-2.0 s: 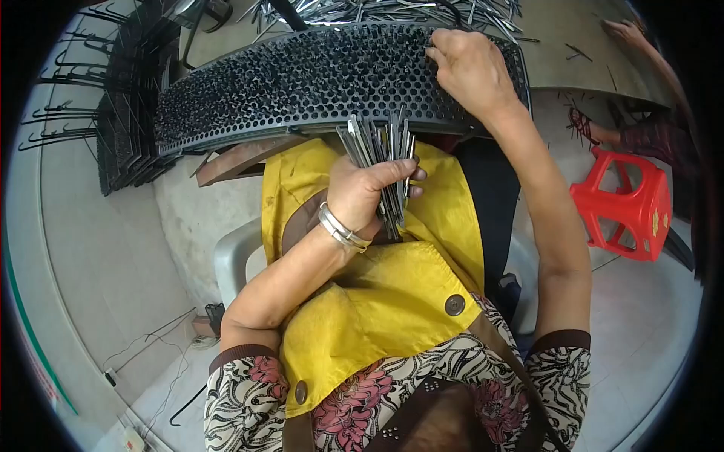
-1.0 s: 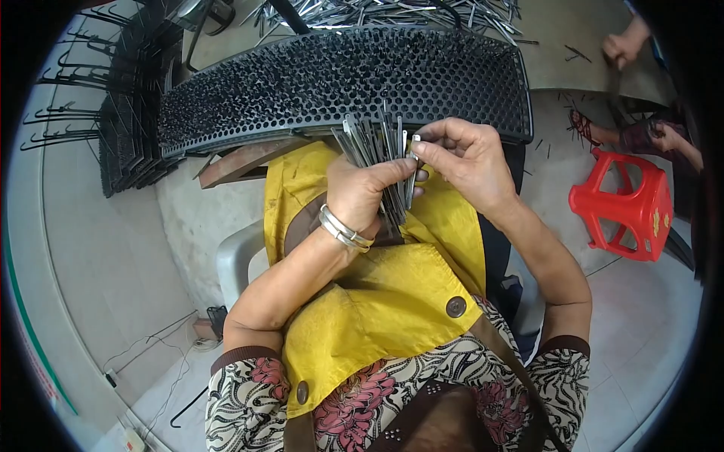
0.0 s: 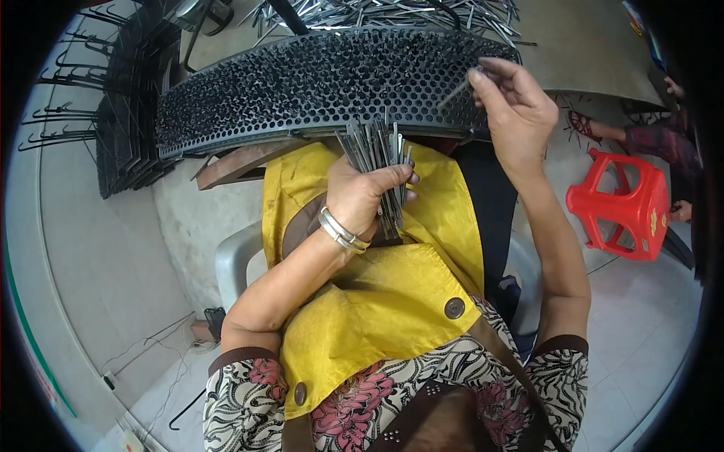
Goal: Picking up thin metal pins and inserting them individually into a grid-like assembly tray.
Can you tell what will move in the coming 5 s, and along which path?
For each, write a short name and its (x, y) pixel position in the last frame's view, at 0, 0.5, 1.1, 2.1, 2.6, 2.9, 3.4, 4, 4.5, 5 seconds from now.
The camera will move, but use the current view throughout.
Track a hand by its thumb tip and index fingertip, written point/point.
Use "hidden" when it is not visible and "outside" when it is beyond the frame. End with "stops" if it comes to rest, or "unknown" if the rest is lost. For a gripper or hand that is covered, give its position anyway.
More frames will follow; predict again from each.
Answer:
bundle of thin metal pins: (380, 165) (380, 164) (382, 162) (381, 168) (386, 166) (387, 164) (385, 166) (383, 167) (371, 167) (350, 185)
left hand: (407, 169)/(402, 159) (407, 168)/(402, 159) (409, 165)/(406, 157) (411, 172)/(409, 164) (416, 171)/(411, 160) (418, 170)/(412, 160) (416, 170)/(410, 161) (411, 169)/(406, 162) (399, 165)/(395, 159) (371, 178)/(370, 167)
right hand: (475, 74)/(480, 62) (436, 81)/(433, 70) (465, 65)/(469, 59) (438, 61)/(432, 55) (420, 88)/(420, 79) (426, 112)/(426, 110) (440, 51)/(441, 45) (428, 60)/(427, 54) (426, 71)/(423, 68) (383, 81)/(387, 82)

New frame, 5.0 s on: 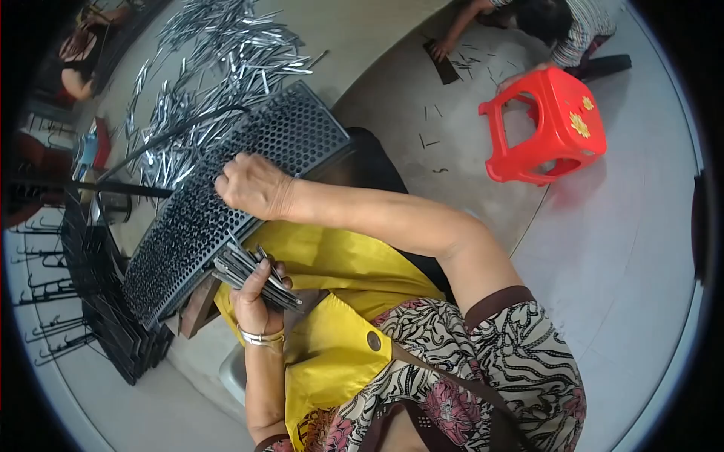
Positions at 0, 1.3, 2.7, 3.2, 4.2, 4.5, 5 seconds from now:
bundle of thin metal pins: (255, 278) (245, 276) (269, 254) (270, 256) (270, 254) (266, 257) (267, 262)
left hand: (264, 264)/(261, 256) (249, 262)/(243, 246) (279, 236)/(276, 234) (279, 238)/(277, 235) (280, 237)/(277, 233) (280, 240)/(278, 237) (278, 244)/(278, 241)
right hand: (231, 190)/(235, 188) (242, 254)/(249, 247) (252, 138)/(251, 134) (255, 155)/(254, 152) (248, 166)/(240, 161) (263, 214)/(258, 206) (269, 170)/(269, 169)

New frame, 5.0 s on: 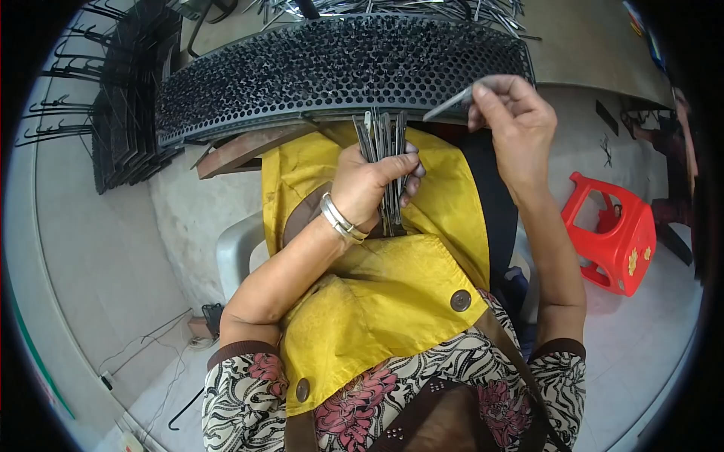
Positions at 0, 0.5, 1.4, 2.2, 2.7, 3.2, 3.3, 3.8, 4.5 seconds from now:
thin metal pin: hidden hidden hidden (415, 134) (420, 71) hidden hidden hidden hidden
thin metal pin: hidden hidden hidden (402, 133) (394, 134) (394, 133) (395, 134) (430, 97) hidden
left hand: (416, 157)/(414, 153) (417, 158)/(415, 154) (408, 149)/(407, 153) (410, 146)/(411, 148) (403, 144)/(404, 152) (405, 147)/(403, 152) (405, 147)/(404, 151) (407, 145)/(408, 151) (412, 150)/(411, 153)
right hand: (473, 91)/(470, 89) (432, 77)/(431, 70) (456, 57)/(460, 49) (422, 123)/(420, 114) (439, 65)/(442, 58) (409, 71)/(407, 67) (406, 77)/(405, 72) (444, 77)/(444, 72) (409, 128)/(407, 118)

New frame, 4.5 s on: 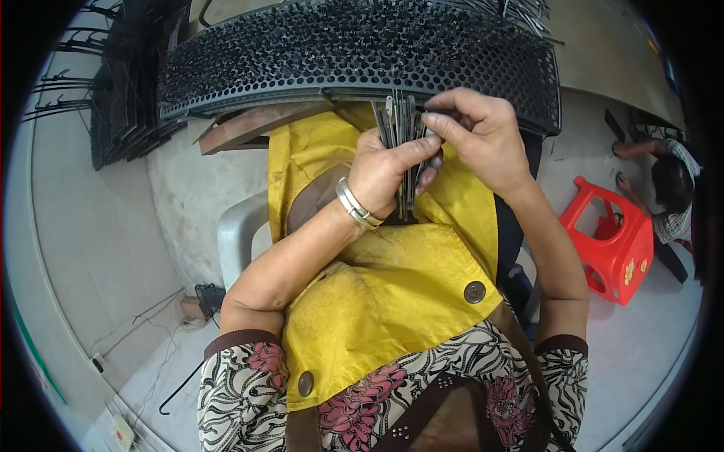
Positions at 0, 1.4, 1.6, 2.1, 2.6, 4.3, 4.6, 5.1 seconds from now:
thin metal pin: hidden hidden (436, 133) (469, 79) hidden hidden hidden hidden
left hand: (435, 139)/(434, 141) (443, 150)/(443, 150) (447, 151)/(446, 151) (443, 151)/(444, 148) (444, 150)/(444, 145) unknown
right hand: (434, 116)/(432, 105) (428, 110)/(426, 105) (445, 110)/(442, 109) (492, 65)/(498, 56) (456, 71)/(455, 64) (454, 57)/(458, 52) (443, 70)/(442, 65) (446, 127)/(446, 124)

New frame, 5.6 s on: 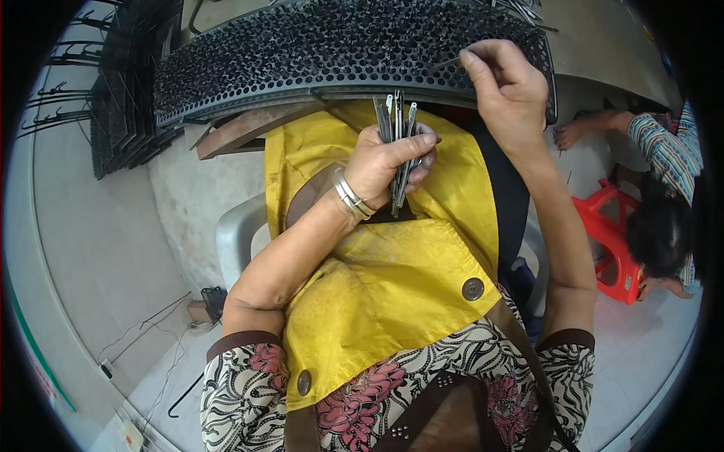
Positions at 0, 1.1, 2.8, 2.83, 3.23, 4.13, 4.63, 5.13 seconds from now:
bundle of thin metal pins: (398, 146) (404, 236) (412, 161) (407, 162) (434, 154) (451, 142) (452, 127) (452, 134)
thin metal pin: hidden hidden hidden hidden hidden hidden (483, 114) (517, 34)
left hand: (430, 137)/(432, 137) (421, 226)/(422, 193) (432, 175)/(430, 153) (430, 172)/(427, 151) (463, 158)/(459, 154) (475, 145)/(474, 141) (487, 130)/(482, 123) (474, 135)/(474, 128)
right hand: (467, 56)/(471, 52) (403, 175)/(407, 174) (443, 136)/(447, 149) (443, 136)/(447, 153) (472, 142)/(470, 141) (516, 23)/(517, 18) (484, 77)/(484, 72) (529, 27)/(533, 19)

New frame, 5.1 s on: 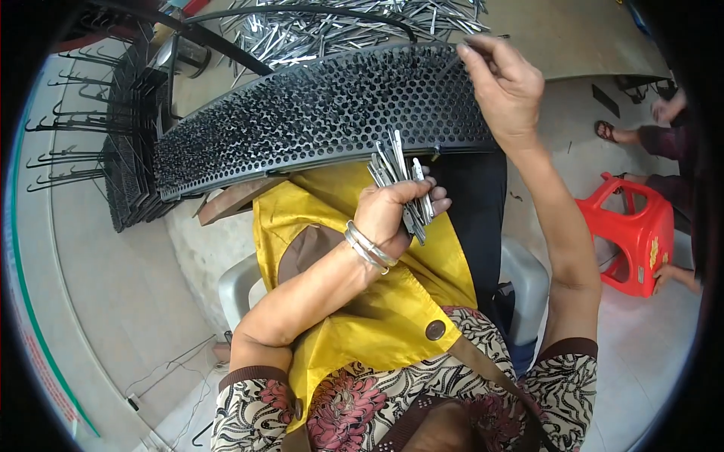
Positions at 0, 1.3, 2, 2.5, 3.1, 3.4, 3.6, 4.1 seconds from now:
bundle of thin metal pins: (404, 186) (400, 179) (405, 170) (397, 177) (397, 187) (397, 188) (396, 188) (391, 191)
thin metal pin: hidden (434, 163) (449, 110) hidden hidden hidden hidden hidden
left hand: (425, 183)/(427, 175) (435, 172)/(433, 165) (428, 156)/(432, 155) (414, 161)/(426, 169) (419, 176)/(426, 178) (418, 178)/(422, 169) stops
right hand: (463, 50)/(465, 39) (434, 63)/(430, 59) (462, 87)/(462, 82) (426, 59)/(427, 50) (454, 70)/(454, 64) (424, 70)/(424, 63) (416, 93)/(417, 86) (443, 90)/(445, 87)

